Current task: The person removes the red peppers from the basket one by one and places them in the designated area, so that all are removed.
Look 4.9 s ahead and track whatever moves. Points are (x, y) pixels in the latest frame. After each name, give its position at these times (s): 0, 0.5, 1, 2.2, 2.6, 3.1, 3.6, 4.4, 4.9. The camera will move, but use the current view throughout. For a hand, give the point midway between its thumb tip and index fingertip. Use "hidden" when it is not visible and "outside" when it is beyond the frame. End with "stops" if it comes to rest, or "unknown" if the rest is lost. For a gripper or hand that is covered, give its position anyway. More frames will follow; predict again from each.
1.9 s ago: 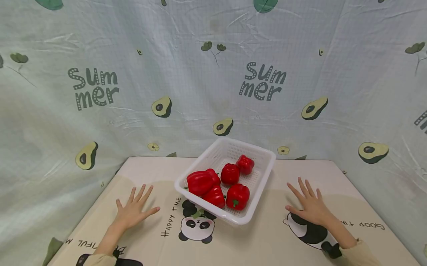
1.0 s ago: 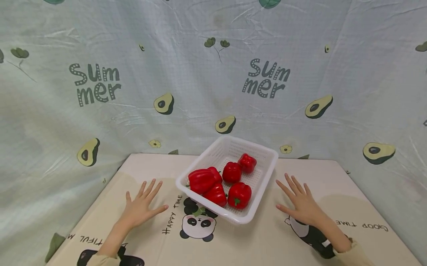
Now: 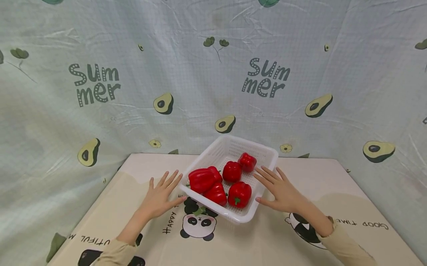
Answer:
red bell pepper: (202, 180) (202, 180) (202, 180) (202, 180) (201, 180) (205, 181) (206, 181) (218, 180) (236, 177)
right hand: (252, 186) (232, 173) (216, 166) (196, 181) (194, 183) (197, 185) (198, 184) (212, 184) (228, 181)

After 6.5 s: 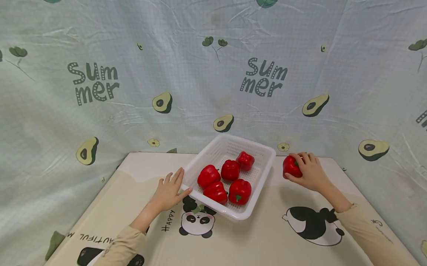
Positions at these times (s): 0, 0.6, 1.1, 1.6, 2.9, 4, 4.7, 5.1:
right hand: (286, 166) (288, 163) (286, 162) (282, 164) (281, 163) (253, 175) (234, 187) (234, 191)

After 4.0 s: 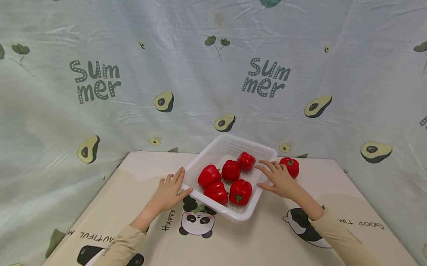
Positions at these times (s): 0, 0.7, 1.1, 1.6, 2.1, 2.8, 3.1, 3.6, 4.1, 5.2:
red bell pepper: (240, 192) (240, 192) (239, 193) (241, 189) (241, 184) (245, 180) (244, 180) (243, 177) (242, 173) (250, 171)
right hand: (254, 176) (235, 187) (234, 192) (236, 189) (235, 183) (234, 179) (234, 182) (235, 182) (234, 179) (241, 176)

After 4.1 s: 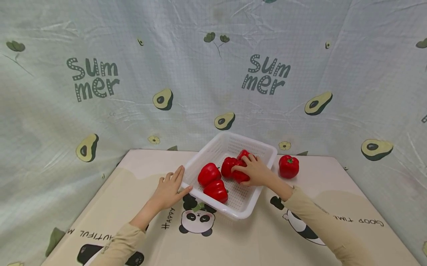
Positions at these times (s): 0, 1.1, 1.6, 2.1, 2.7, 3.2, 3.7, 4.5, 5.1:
red bell pepper: (242, 171) (250, 169) (260, 168) (276, 168) (304, 168) (314, 167) (315, 165) (310, 167) (309, 169)
right hand: (234, 177) (241, 175) (250, 172) (267, 171) (294, 171) (305, 165) (307, 161) (302, 163) (304, 170)

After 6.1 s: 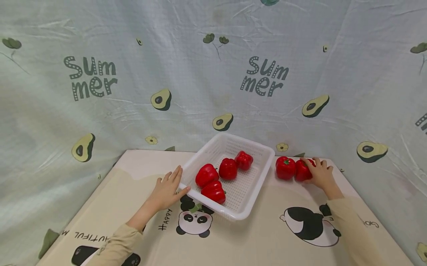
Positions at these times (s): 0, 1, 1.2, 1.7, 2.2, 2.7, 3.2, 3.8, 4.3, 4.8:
right hand: (300, 170) (284, 177) (278, 178) (259, 170) (248, 162) (245, 159) (243, 159) (242, 160) stops

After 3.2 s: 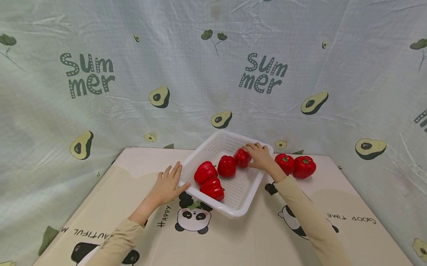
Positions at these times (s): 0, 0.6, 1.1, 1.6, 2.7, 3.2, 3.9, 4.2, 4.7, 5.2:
red bell pepper: (243, 158) (243, 159) (242, 159) (242, 161) (243, 159) (248, 161) (256, 164) (259, 167) (268, 170) (278, 175)
right hand: (242, 156) (241, 158) (239, 158) (240, 160) (237, 160) (239, 160) (250, 164) (253, 168) (260, 170) (272, 176)

